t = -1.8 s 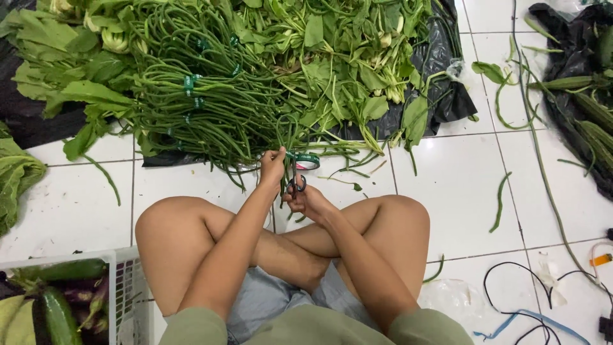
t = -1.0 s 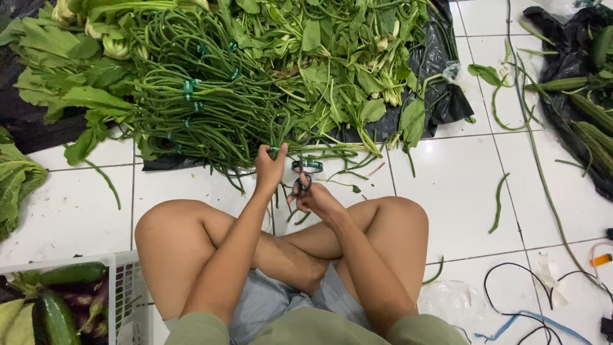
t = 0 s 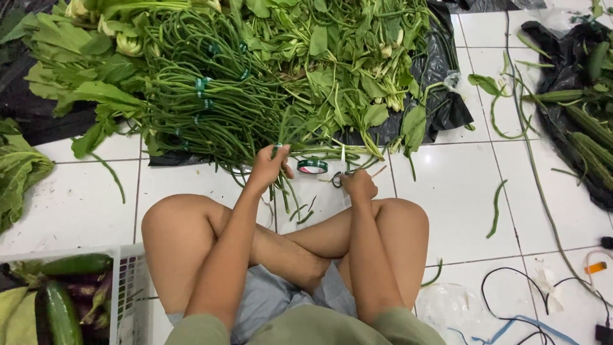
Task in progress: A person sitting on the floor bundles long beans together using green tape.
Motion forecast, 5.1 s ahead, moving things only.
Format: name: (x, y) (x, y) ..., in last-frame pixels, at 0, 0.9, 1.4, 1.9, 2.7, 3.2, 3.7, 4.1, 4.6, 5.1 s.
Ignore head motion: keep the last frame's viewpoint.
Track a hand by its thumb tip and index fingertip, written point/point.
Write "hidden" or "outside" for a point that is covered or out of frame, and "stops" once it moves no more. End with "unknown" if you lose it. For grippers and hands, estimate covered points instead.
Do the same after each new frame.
scissors with dark handles: (342, 171) (352, 180) stops
taped bundle of long beans: (278, 149) (218, 95) (217, 104) stops
left hand: (287, 146)/(287, 162) (238, 95)/(205, 95) (294, 184)/(271, 165) (322, 212)/(319, 214) (341, 223)/(328, 231) (341, 224)/(327, 228) (336, 153)/(328, 162) (328, 156)/(324, 163) (329, 158)/(326, 163) (343, 156)/(339, 153)
right hand: (343, 177)/(350, 181) (336, 186)/(338, 186) (329, 218)/(330, 217) (329, 229)/(328, 227) (335, 237)/(334, 238) (337, 234)/(334, 233) (346, 187)/(342, 185) (325, 186)/(323, 185) (320, 198)/(320, 195) (333, 186)/(332, 183)

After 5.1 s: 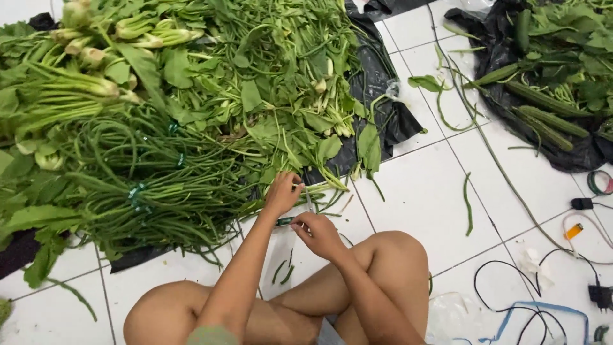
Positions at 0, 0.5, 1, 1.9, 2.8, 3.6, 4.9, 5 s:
loose bunch of long beans: hidden hidden hidden (332, 71) (349, 52) (407, 134) (323, 189) (320, 192)
left hand: (302, 185)/(298, 182) (304, 205)/(297, 197) (302, 194)/(299, 182) (307, 216)/(304, 175) (311, 221)/(304, 178) (299, 212)/(292, 190) (280, 221)/(275, 192) (276, 220)/(277, 187)
right hand: (295, 227)/(294, 224) (316, 216)/(316, 212) (307, 230)/(308, 224) (329, 50)/(341, 44) (347, 43)/(348, 48) (392, 135)/(398, 132) (303, 194)/(309, 197) (295, 201)/(305, 205)

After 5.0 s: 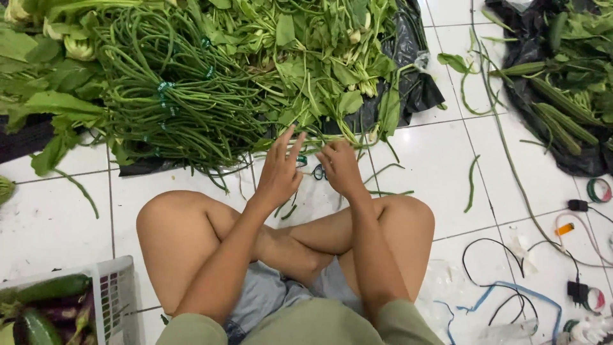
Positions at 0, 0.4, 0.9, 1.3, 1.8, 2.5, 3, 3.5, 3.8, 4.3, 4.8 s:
loose bunch of long beans: (340, 149) (323, 152) (306, 129) (310, 140) (298, 132) (345, 165) (344, 145) (292, 132) (282, 118) (267, 116) (255, 116)
left hand: (295, 166)/(304, 132) (308, 157)/(306, 157) (256, 130)/(264, 141) (282, 139)/(292, 144) (264, 134)/(275, 131) (329, 189)/(326, 155) (314, 155)/(317, 158) (271, 137)/(284, 141) (257, 133)/(270, 135) (255, 129)/(264, 128) (244, 123)/(259, 120)
right hand: (315, 152)/(323, 160) (322, 156)/(323, 159) (333, 146)/(328, 155) (335, 142)/(347, 135) (336, 153)/(332, 151) (388, 167)/(368, 172) (409, 139)/(409, 134) (327, 150)/(323, 163) (314, 178)/(324, 175) (334, 146)/(333, 145) (323, 166)/(321, 165)

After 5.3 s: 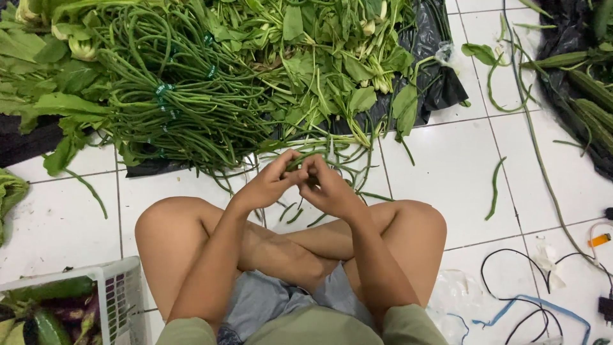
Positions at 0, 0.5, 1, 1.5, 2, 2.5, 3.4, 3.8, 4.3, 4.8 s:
loose bunch of long beans: (305, 159) (296, 154) (299, 160) (310, 153) (308, 146) (299, 151) (270, 131) (272, 128) (308, 163) (308, 161)
left hand: (304, 172)/(305, 167) (288, 161)/(284, 166) (290, 164)/(286, 178) (306, 168)/(304, 171) (315, 182)/(307, 175) (301, 168)/(300, 174) (281, 145)/(281, 154) (280, 147)/(285, 149) (325, 190)/(318, 174) (319, 174)/(309, 181)
right hand: (301, 183)/(304, 172) (320, 160)/(316, 155) (303, 164)/(302, 172) (333, 158)/(333, 162) (323, 148)/(313, 155) (310, 160)/(312, 148) (337, 148)/(336, 146) (327, 180)/(325, 178) (315, 159)/(314, 149) (330, 142)/(325, 139)

